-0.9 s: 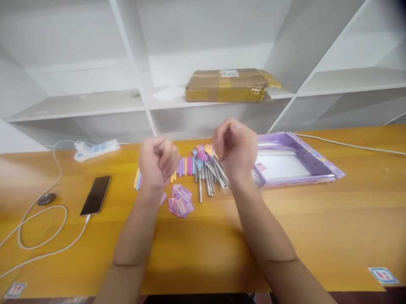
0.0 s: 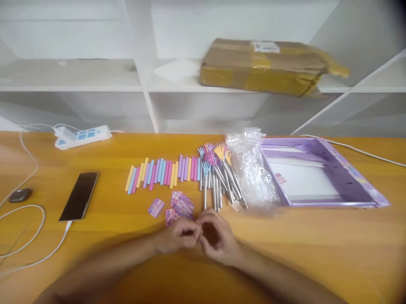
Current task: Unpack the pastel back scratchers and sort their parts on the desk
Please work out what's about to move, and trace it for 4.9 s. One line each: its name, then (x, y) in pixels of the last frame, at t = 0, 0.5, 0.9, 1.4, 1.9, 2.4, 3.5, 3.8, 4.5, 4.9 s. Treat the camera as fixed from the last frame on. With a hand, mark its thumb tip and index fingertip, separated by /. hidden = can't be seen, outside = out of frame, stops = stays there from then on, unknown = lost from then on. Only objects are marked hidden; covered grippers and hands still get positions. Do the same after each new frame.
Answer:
yellow-headed metal back scratcher: (229, 171) (229, 171) (229, 171) (227, 175) (240, 169) (240, 183) (233, 203) (231, 203) (213, 191) (214, 192)
yellow handle sleeve: (129, 178) (129, 178) (129, 178) hidden hidden hidden hidden (185, 205) (179, 200) (179, 201)
left hand: (199, 246)/(186, 241) (200, 248)/(185, 246) (181, 203)/(172, 223) (138, 171)/(131, 171) unknown
right hand: (200, 234)/(196, 224) (199, 237)/(196, 231) (212, 209)/(209, 213) (228, 176)/(230, 180) (233, 176)/(234, 180) (230, 188)/(227, 186) (230, 193)/(223, 201) (227, 190)/(219, 200) (248, 177)/(247, 191) (242, 181)/(246, 197)

